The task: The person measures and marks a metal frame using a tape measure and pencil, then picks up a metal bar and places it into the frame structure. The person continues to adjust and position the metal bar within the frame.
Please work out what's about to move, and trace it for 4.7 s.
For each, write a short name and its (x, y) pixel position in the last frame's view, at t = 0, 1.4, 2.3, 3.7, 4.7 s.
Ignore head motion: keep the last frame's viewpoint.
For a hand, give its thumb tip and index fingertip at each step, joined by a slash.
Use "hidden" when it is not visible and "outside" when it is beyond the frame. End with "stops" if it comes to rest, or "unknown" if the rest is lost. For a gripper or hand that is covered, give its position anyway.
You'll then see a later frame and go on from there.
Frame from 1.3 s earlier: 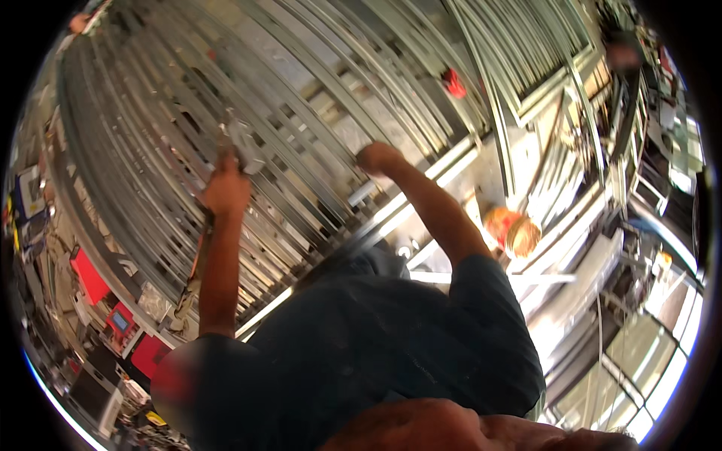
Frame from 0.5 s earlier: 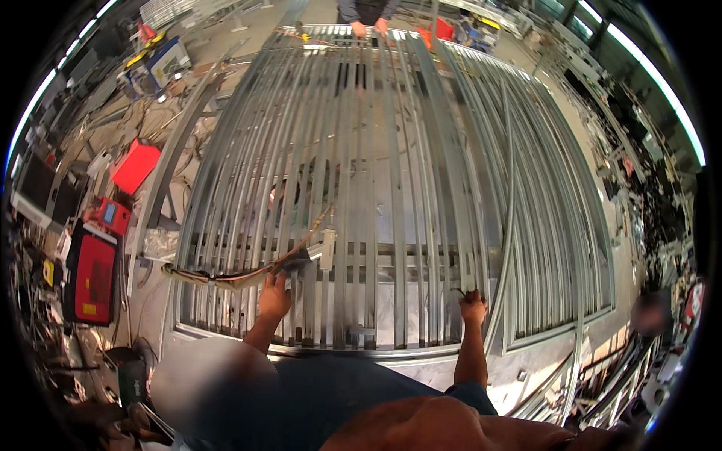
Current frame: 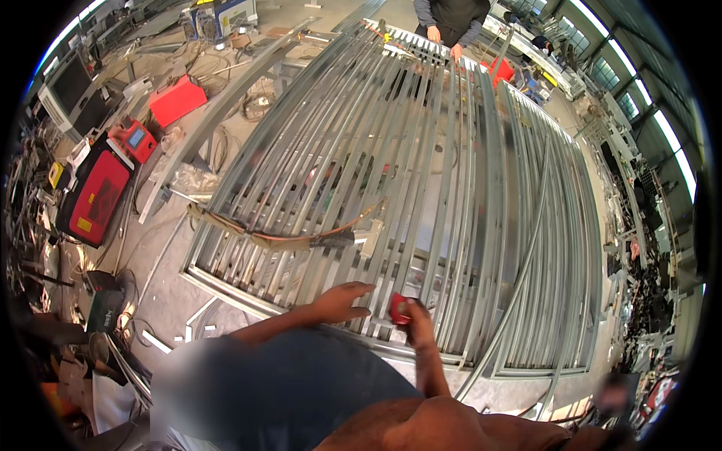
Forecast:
red tape measure: (399, 309) (420, 349) (423, 322) (419, 327) (418, 330)
left hand: (365, 312)/(372, 288) (216, 250)/(218, 258) (249, 269)/(248, 271) (232, 255)/(232, 263) (229, 257)/(229, 261)
right hand: (410, 301)/(402, 300) (412, 354)/(415, 353) (419, 324)/(422, 327) stops

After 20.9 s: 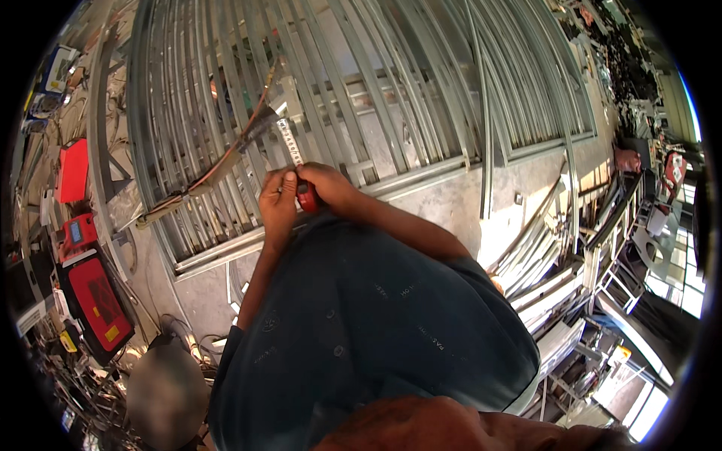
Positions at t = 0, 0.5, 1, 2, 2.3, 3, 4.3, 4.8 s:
red tape measure: (307, 197) (306, 180) stops
short square metal tube: (359, 167) (359, 167) (359, 167) (359, 167) (359, 167) (359, 167) (368, 165) (372, 149)
left hand: (293, 176)/(292, 166) (314, 182)/(305, 164) (345, 176)/(337, 156) (345, 171)/(338, 158) (332, 192)/(325, 182) (331, 206)/(331, 193) (367, 178)/(368, 168) (367, 159)/(367, 149)
right hand: (300, 182)/(300, 179) (344, 160)/(347, 152) (378, 154)/(390, 147) (375, 142)/(388, 136) (379, 112)/(394, 92) (369, 122)/(382, 98) (394, 142)/(389, 160) (396, 132)/(385, 148)

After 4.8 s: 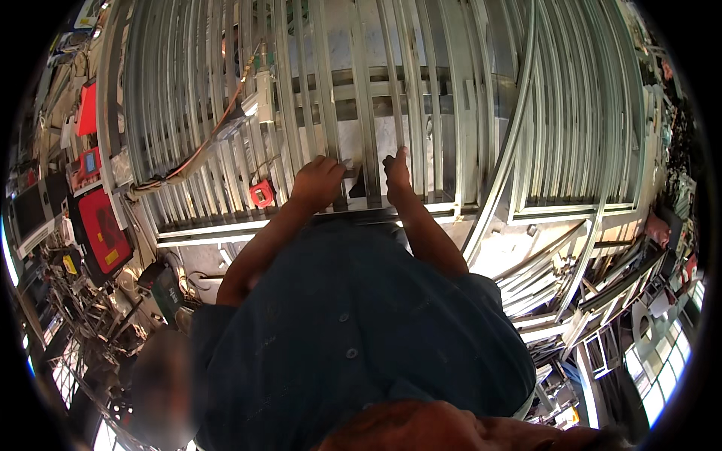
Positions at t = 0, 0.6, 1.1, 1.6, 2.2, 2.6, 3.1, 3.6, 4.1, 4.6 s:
short square metal tube: (343, 173) (323, 171) (417, 191) (454, 210) (439, 206) (357, 177) (359, 161) (355, 157) (357, 161) (359, 171)
long metal bar: (358, 39) (358, 39) (358, 39) (358, 39) (358, 39) (358, 39) (357, 35) (351, 29) (349, 6) (347, 2)
left hand: (336, 180)/(339, 170) (345, 176)/(334, 161) (389, 183)/(387, 169) (393, 189)/(393, 172) (388, 187)/(385, 170) (335, 171)/(331, 159) (342, 161)/(339, 151) (340, 164)/(338, 154) (340, 162)/(342, 145) (345, 168)/(346, 152)
right hand: (389, 147)/(378, 156) (381, 165)/(372, 167) (422, 206)/(424, 198) (413, 213)/(419, 207) (403, 206)/(411, 199) (371, 189)/(382, 172) (354, 173)/(375, 156) (379, 148)/(372, 157) (376, 145)/(370, 156) (375, 143)/(362, 152)

